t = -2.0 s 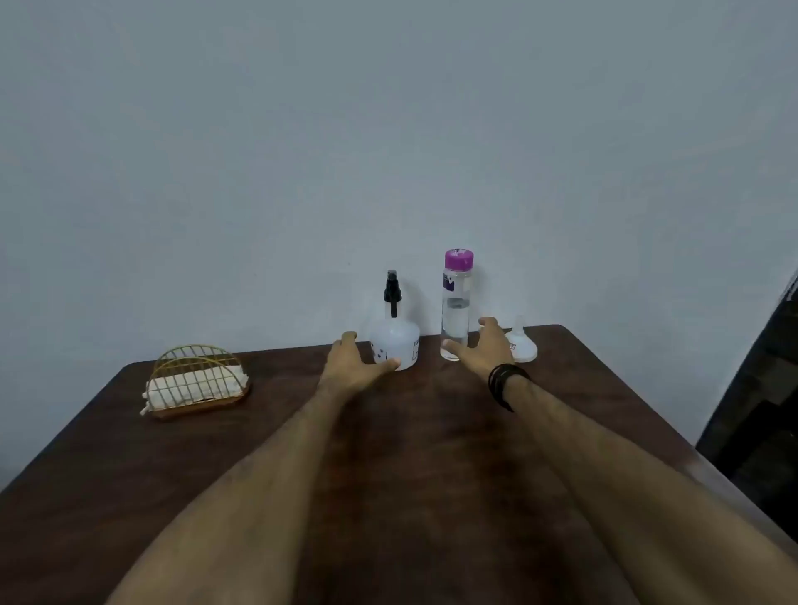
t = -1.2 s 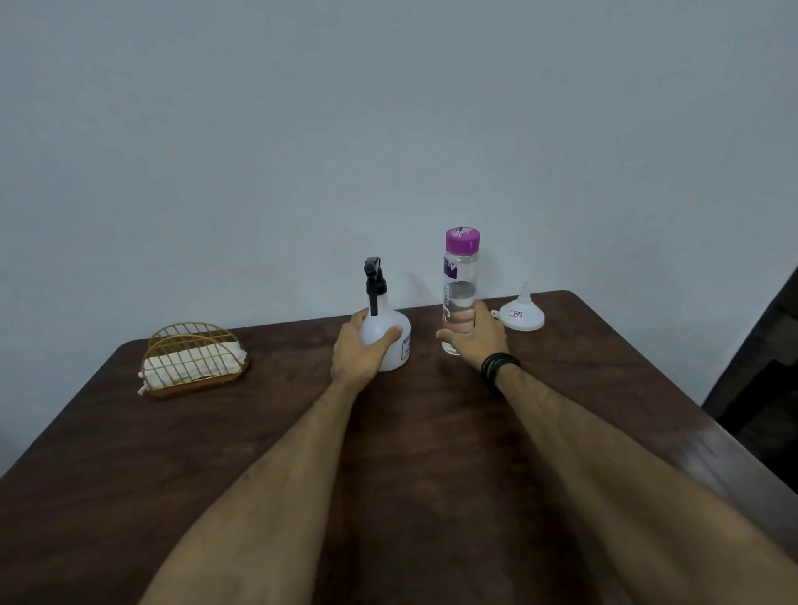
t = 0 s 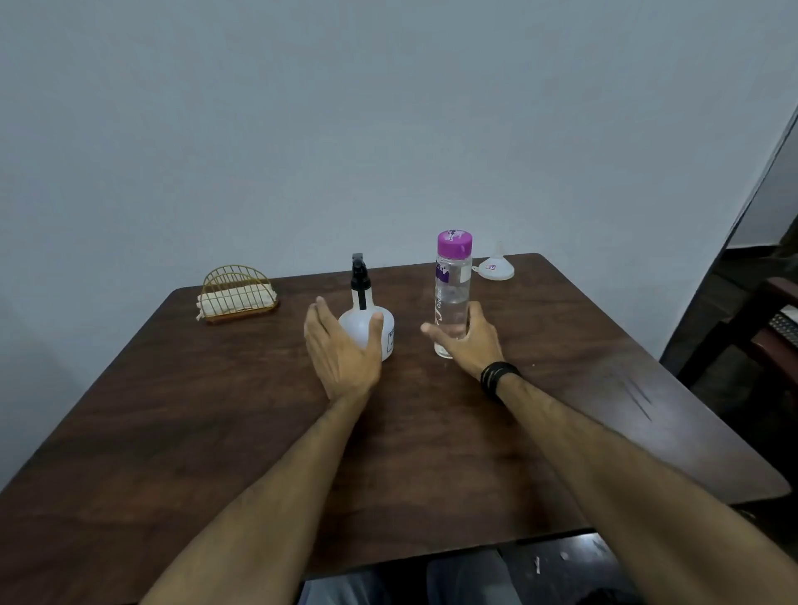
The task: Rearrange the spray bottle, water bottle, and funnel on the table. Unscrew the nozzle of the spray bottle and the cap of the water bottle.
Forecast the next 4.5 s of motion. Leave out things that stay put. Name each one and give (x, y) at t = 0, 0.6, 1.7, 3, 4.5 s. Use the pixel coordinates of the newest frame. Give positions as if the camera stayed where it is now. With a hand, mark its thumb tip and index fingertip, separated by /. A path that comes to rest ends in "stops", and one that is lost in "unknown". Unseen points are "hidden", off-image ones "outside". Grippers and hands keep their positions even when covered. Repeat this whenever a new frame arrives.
white spray bottle: (368, 332) (372, 329) (366, 329) (366, 329) (380, 362)
black spray nozzle with tube: (360, 276) (377, 264) (367, 258) (367, 258) (383, 287)
white plastic funnel: (496, 266) (496, 266) (488, 265) (499, 337) (511, 360)
left hand: (375, 314)/(322, 301) (426, 346)/(420, 339) (440, 353)/(426, 326) (442, 357)/(424, 334) (386, 306)/(388, 300)
right hand: (425, 323)/(451, 314) (509, 289)/(502, 306) (473, 272)/(496, 262) (489, 331)/(505, 330) (364, 349)/(382, 325)

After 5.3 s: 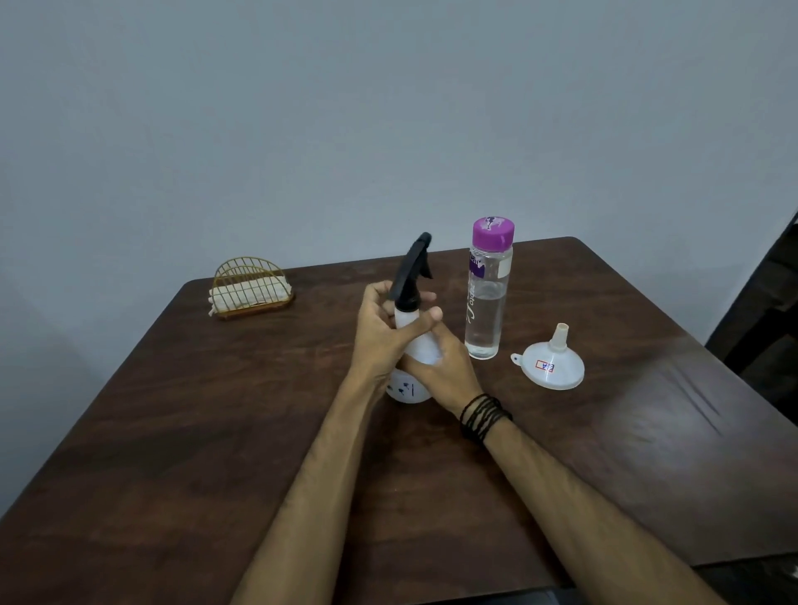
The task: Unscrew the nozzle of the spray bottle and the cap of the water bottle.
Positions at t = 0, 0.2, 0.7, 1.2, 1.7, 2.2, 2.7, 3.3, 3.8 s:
black spray nozzle with tube: (410, 271) (418, 263) (349, 189) (270, 184) (325, 359) (317, 358) stops
left hand: (437, 311)/(411, 292) (407, 304)/(425, 297) (355, 225)/(373, 226) (265, 211)/(281, 224) (309, 373)/(309, 362) (355, 304)/(344, 296) (429, 293)/(424, 284) (509, 253)/(503, 212) (541, 255)/(471, 202)
right hand: (389, 350)/(406, 318) (384, 352)/(408, 328) (385, 351)/(406, 329) (386, 353)/(408, 327) (388, 352)/(408, 329) (385, 351)/(406, 326) (471, 296)/(515, 278) (464, 301)/(488, 294) (456, 309)/(484, 301)

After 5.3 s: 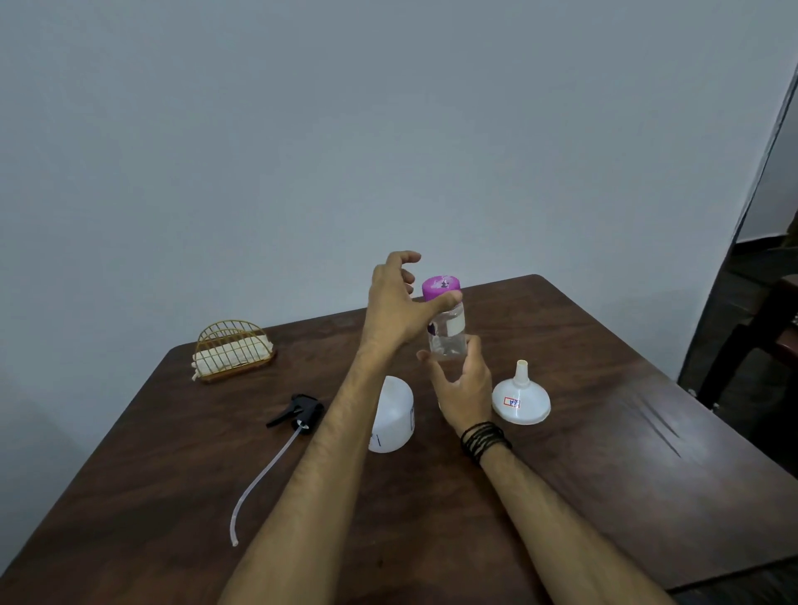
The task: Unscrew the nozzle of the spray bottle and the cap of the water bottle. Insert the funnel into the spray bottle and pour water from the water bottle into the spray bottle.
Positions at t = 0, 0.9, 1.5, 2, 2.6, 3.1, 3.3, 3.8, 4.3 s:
purple bottle cap: (440, 288) (301, 383) (307, 454) stops
white plastic funnel: (521, 399) (521, 399) (521, 399) (521, 399) (498, 419) (413, 363) (391, 342) (380, 308) (373, 313)
left hand: (455, 291)/(416, 252) (322, 380)/(297, 360) (330, 452)/(298, 423) (403, 393)/(365, 376) (403, 395)/(371, 379) stops
right hand: (420, 351)/(450, 339) (425, 353)/(454, 338) (429, 361)/(472, 338) (497, 366)/(531, 349) (508, 366)/(510, 392) (431, 387)/(433, 388) (399, 371)/(390, 364) (370, 342)/(373, 329) (360, 346)/(371, 337)

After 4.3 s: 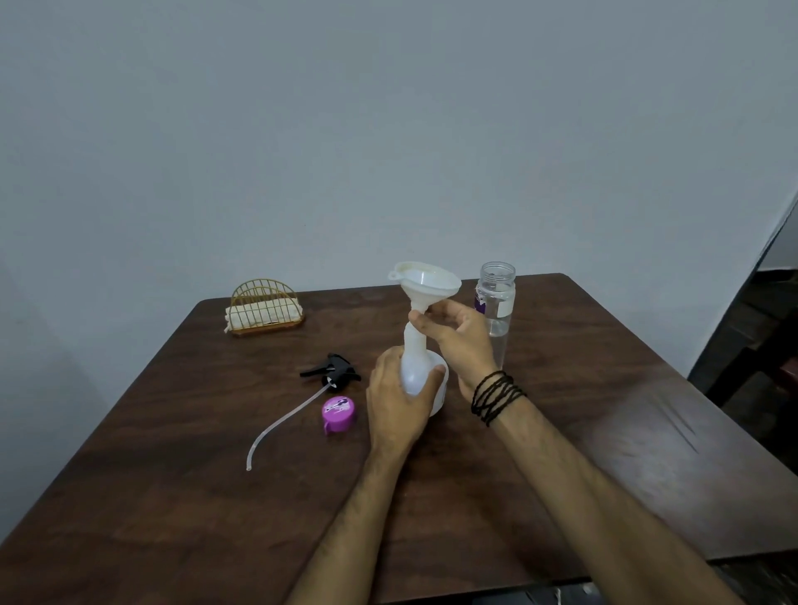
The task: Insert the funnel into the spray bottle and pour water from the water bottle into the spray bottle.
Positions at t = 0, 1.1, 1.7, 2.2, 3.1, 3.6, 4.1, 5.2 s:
clear water bottle: (496, 316) (496, 316) (488, 323) (496, 283) (511, 268) (514, 263) (518, 260) (525, 250)
left hand: (443, 366)/(411, 347) (433, 339)/(398, 325) (427, 321)/(426, 329) stops
right hand: (410, 314)/(418, 307) (473, 301)/(491, 302) (459, 316)/(488, 295) (476, 291)/(470, 258) (495, 284)/(471, 253) (496, 278)/(474, 250) (504, 275)/(477, 245) (507, 266)/(481, 237)

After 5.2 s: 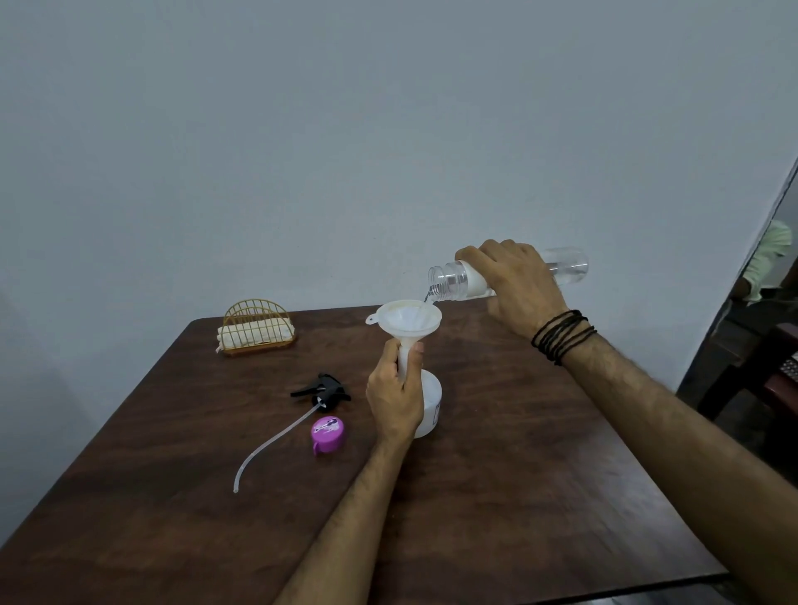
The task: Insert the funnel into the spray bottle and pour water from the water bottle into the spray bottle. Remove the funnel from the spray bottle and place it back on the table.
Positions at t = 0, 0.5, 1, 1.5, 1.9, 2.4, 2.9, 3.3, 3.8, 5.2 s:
clear water bottle: (507, 274) (508, 272) (508, 270) (507, 269) (506, 265) (507, 260) (507, 255) (503, 245) (493, 267) (384, 408)
purple bottle cap: (328, 434) (328, 434) (328, 434) (328, 434) (328, 434) (328, 434) (328, 434) (328, 434) (328, 434) (318, 377)
left hand: (413, 342)/(411, 355) (412, 342)/(411, 357) (412, 343)/(412, 357) (413, 343)/(413, 357) (412, 343)/(412, 358) (413, 343)/(413, 356) (413, 343)/(413, 356) (412, 344)/(413, 359) (413, 343)/(411, 361) (331, 369)/(322, 361)
right hand: (492, 289)/(466, 262) (493, 288)/(466, 262) (493, 286)/(466, 262) (493, 284)/(464, 261) (497, 281)/(464, 257) (497, 277)/(464, 254) (500, 269)/(463, 249) (494, 254)/(457, 247) (479, 285)/(449, 262) (354, 420)/(371, 362)

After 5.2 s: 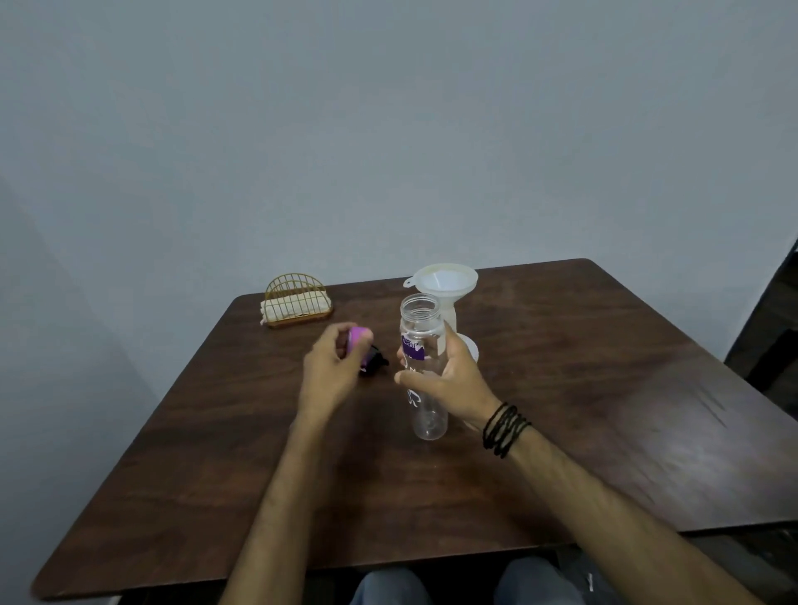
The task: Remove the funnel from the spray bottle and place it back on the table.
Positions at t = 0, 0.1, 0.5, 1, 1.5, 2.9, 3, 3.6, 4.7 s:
clear water bottle: (424, 367) (416, 365) (402, 368) (405, 370) (404, 370) (405, 370) (407, 370) (408, 372) (411, 377)
purple bottle cap: (359, 339) (354, 311) (383, 297) (394, 303) (393, 303) (398, 307) (394, 309) (398, 310) (407, 313)
left hand: (371, 332)/(362, 326) (360, 298)/(364, 298) (404, 298)/(399, 275) (414, 315)/(386, 281) (416, 312)/(394, 278) (384, 299)/(367, 282) (423, 312)/(383, 281) (431, 315)/(385, 284) (380, 375)/(359, 353)
right hand: (396, 377)/(409, 324) (386, 375)/(402, 318) (368, 366)/(381, 310) (377, 368)/(389, 314) (374, 368)/(389, 315) (370, 370)/(387, 313) (369, 373)/(385, 316) (376, 375)/(388, 322) (388, 406)/(401, 359)

